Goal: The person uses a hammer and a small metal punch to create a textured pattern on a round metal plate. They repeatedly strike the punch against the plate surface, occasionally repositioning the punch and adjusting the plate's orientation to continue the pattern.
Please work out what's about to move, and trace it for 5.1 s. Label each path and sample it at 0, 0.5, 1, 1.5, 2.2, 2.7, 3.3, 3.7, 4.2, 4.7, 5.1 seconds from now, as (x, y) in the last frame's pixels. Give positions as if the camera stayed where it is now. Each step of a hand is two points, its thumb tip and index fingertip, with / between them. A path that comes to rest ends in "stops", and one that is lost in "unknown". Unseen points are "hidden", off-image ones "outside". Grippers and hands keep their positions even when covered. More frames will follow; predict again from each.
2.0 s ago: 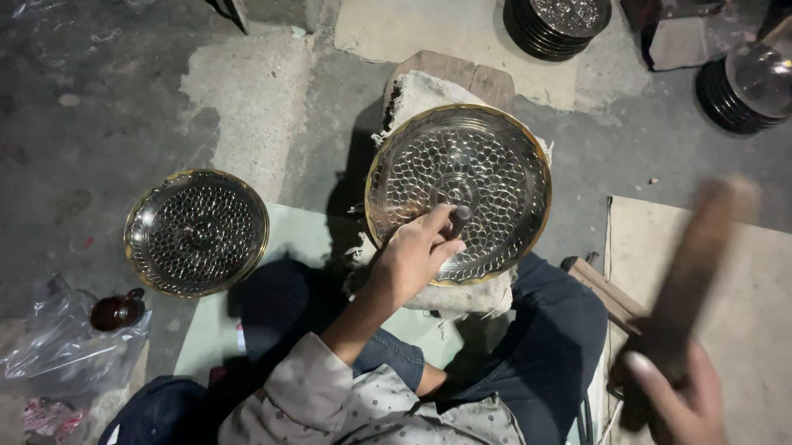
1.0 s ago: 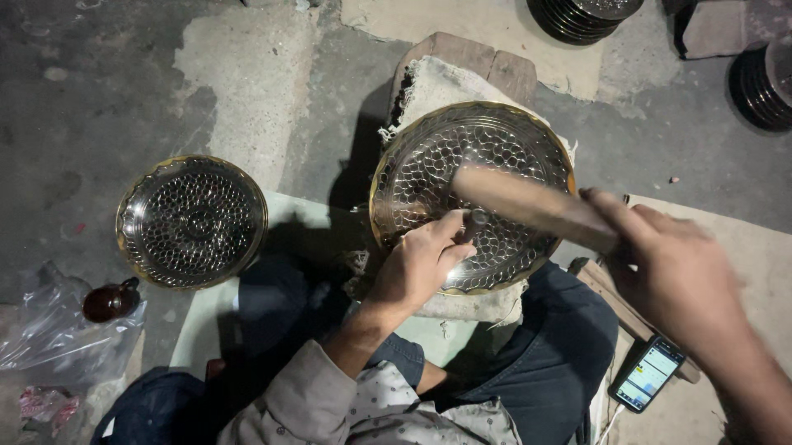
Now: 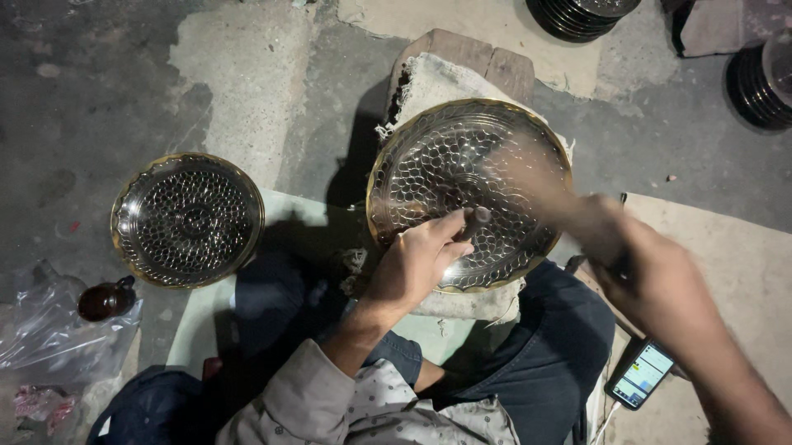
wooden stick mallet: (592, 225) (610, 237) (621, 285) (450, 405) (415, 358) stops
small metal punch: (475, 221) (474, 221) (430, 219) (372, 311) (352, 247) (347, 207) (327, 223) (331, 221) hidden hidden hidden
thin beige rope: hidden hidden hidden hidden (457, 226) (443, 259) (427, 275) (457, 230) (444, 246) (446, 247) (450, 250)
left hand: (468, 248)/(469, 214) (468, 251)/(468, 214) (444, 241)/(437, 217) (369, 282)/(378, 274) (343, 223)/(341, 225) (341, 214)/(343, 199) (350, 224)/(347, 217) (343, 224)/(344, 200) (330, 218)/(323, 207) (318, 223)/(324, 216) (322, 241)/(323, 238)
right hand: (607, 261)/(596, 206) (625, 268)/(627, 208) (636, 335)/(643, 275) (487, 424)/(481, 381) (562, 243)/(564, 237) (490, 211)/(498, 179) (512, 234)/(512, 219) (555, 222)/(563, 216) (514, 299)/(533, 303) (350, 285)/(354, 287) (341, 249)/(349, 231)

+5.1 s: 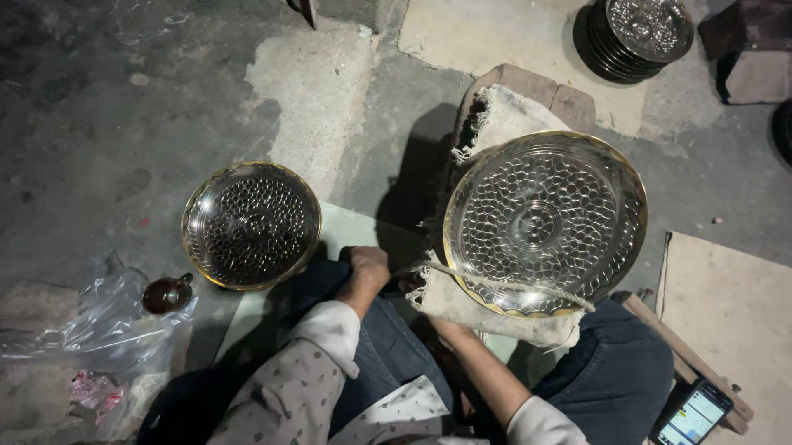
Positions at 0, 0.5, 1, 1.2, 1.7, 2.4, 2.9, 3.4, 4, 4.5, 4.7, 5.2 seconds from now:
small metal punch: hidden hidden hidden (376, 209) (492, 305) (397, 198) hidden hidden hidden hidden hidden (401, 211)
thin beige rope: (514, 287) (506, 291) (504, 298) (512, 303) (574, 387) (535, 254) (524, 290) (529, 290) (522, 289) (525, 291) (523, 292) (516, 291)
left hand: (384, 266)/(382, 263) (383, 272)/(382, 267) (401, 230)/(401, 223) (405, 208)/(390, 204) (483, 314)/(461, 293) (406, 204)/(403, 187) (429, 264)/(437, 248) (416, 252)/(421, 240) (428, 166)/(442, 156) (472, 181)/(478, 169) (471, 219)/(477, 204) (419, 228)/(420, 202)
right hand: (411, 277)/(418, 260) (411, 276)/(411, 261) (400, 279)/(416, 256) (417, 329)/(429, 297) (475, 389)/(493, 328) (612, 254)/(616, 232) (555, 212)/(560, 192) (559, 195)/(563, 176) (537, 218)/(539, 202) (532, 221)/(533, 207) (529, 223)/(530, 210) (577, 293)/(566, 279)

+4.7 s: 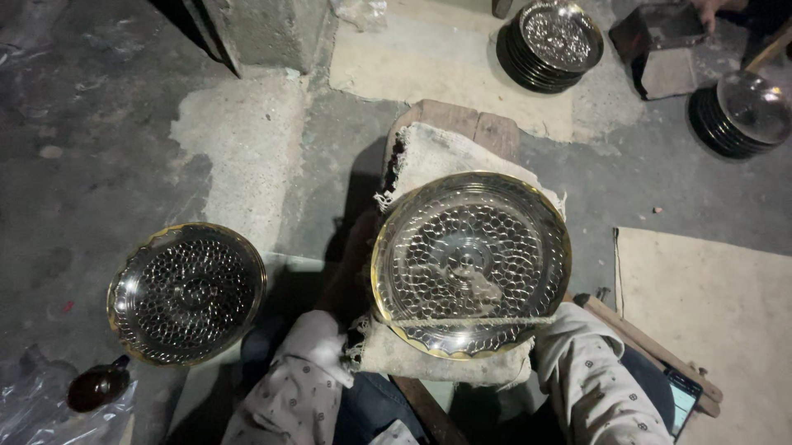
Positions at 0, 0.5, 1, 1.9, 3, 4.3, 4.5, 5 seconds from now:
wooden stick mallet: (429, 414) (429, 414) (429, 414) (429, 414) (429, 414) (429, 414) (435, 420) (619, 427)
small metal punch: hidden (329, 255) (325, 231) hidden (342, 260) (361, 270) (419, 285) (438, 290)
thin beige rope: (468, 321) (452, 330) (469, 262) (482, 248) (475, 286) stops
left hand: (410, 249)/(414, 232) (351, 271)/(349, 242) (352, 222)/(351, 211) (399, 220)/(389, 197) (353, 279)/(357, 246) (376, 301)/(384, 269) (439, 322)/(433, 287) (454, 314)/(434, 284)
right hand: (471, 243)/(471, 228) (526, 310)/(514, 296) (573, 255)/(566, 245) (541, 270)/(570, 233) (528, 395)/(532, 384) (474, 441)/(483, 415) outside/(449, 412) outside/(640, 433)

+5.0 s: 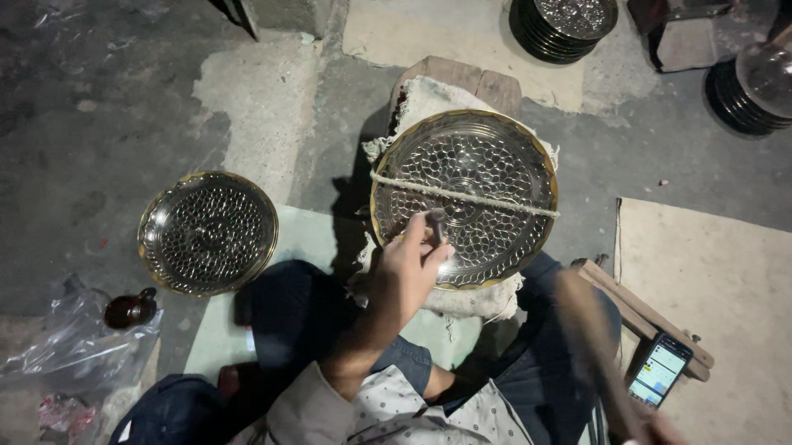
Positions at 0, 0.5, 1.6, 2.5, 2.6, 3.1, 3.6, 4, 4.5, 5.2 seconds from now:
wooden stick mallet: (606, 377) (603, 248) (529, 198) (564, 206) (552, 193) (625, 272) (686, 274) (595, 272) (580, 276) (575, 285)
small metal punch: (437, 227) (435, 229) (438, 222) (434, 232) (435, 226) (485, 225) (482, 232) (492, 230) (491, 236) (489, 239)
left hand: (451, 249)/(433, 222) (450, 248)/(433, 226) (450, 245)/(432, 220) (450, 247)/(431, 235) (451, 248)/(431, 234) (474, 259)/(478, 224) (473, 265)/(489, 231) stops
right hand: (620, 405)/(625, 380) (611, 280)/(621, 224) (554, 225)/(529, 166) (574, 213)/(550, 171) (570, 219)/(549, 169) (601, 308)/(629, 262) (595, 292)/(638, 262) (574, 309)/(597, 252) (577, 309)/(598, 251) (578, 320)/(600, 268)

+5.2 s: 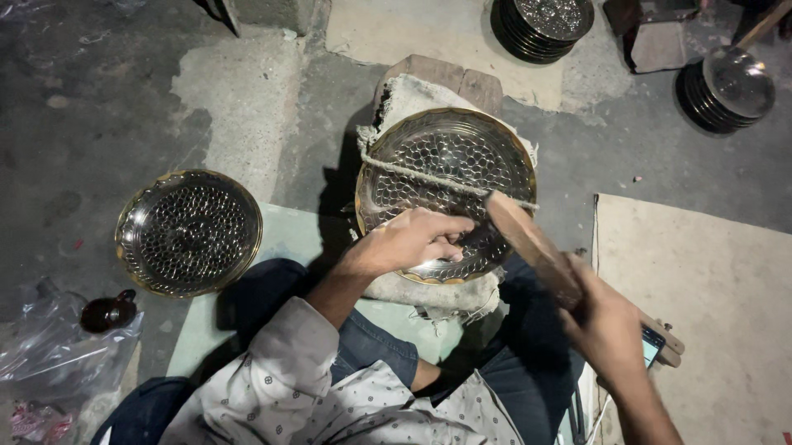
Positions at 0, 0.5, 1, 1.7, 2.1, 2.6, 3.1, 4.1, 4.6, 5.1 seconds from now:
wooden stick mallet: (557, 274) (562, 312) (574, 255) (555, 219) (552, 220) (552, 214) (582, 227) (562, 210) (564, 216) (568, 219)
small metal punch: (474, 232) (484, 241) (450, 215) (444, 218) (443, 217) (449, 215) stops
left hand: (457, 254)/(472, 224) (463, 257)/(482, 230) (455, 243)/(446, 205) (454, 242)/(443, 215) (454, 243)/(443, 219) (453, 243)/(444, 216) (453, 238)/(443, 205) (456, 245)/(445, 216) stops
right hand: (560, 309)/(580, 259) (562, 346)/(583, 295) (582, 290)/(592, 238) (559, 237)/(557, 195) (553, 246)/(552, 195) (566, 242)/(556, 199) (591, 239)/(586, 194) (567, 236)/(555, 189) (559, 239)/(558, 188) (566, 242)/(568, 186)

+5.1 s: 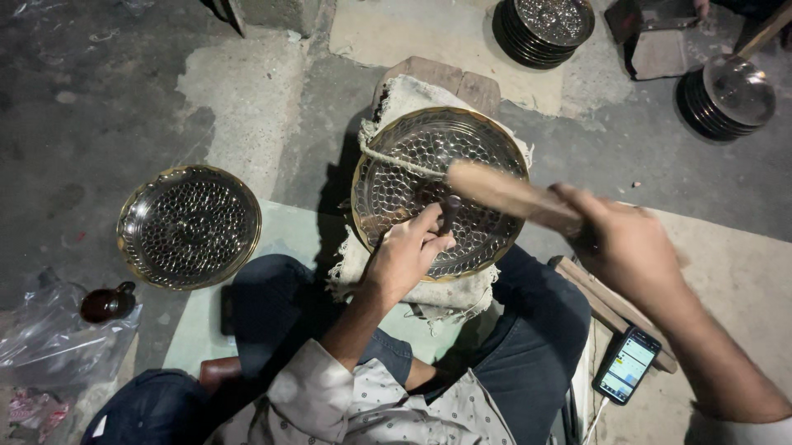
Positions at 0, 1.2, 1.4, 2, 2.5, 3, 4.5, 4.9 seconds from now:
wooden stick mallet: (563, 216) (539, 168) (545, 178) (530, 168) (547, 190) (567, 194) (566, 182) (559, 188)
small metal punch: (449, 211) (431, 217) (430, 216) (432, 216) (434, 218) (434, 222) (424, 222) (423, 219)
left hand: (452, 242)/(447, 209) (450, 239)/(431, 217) (450, 240)/(429, 217) (450, 240)/(433, 219) (449, 240)/(433, 224) (449, 238)/(433, 226) (443, 228)/(421, 213) (443, 228)/(423, 220)
right hand: (561, 239)/(563, 184) (562, 190)/(555, 151) (562, 186)/(529, 152) (542, 197)/(533, 161) (540, 200)/(530, 160) (570, 194)/(543, 161) (554, 191)/(535, 145) (551, 194)/(527, 150)

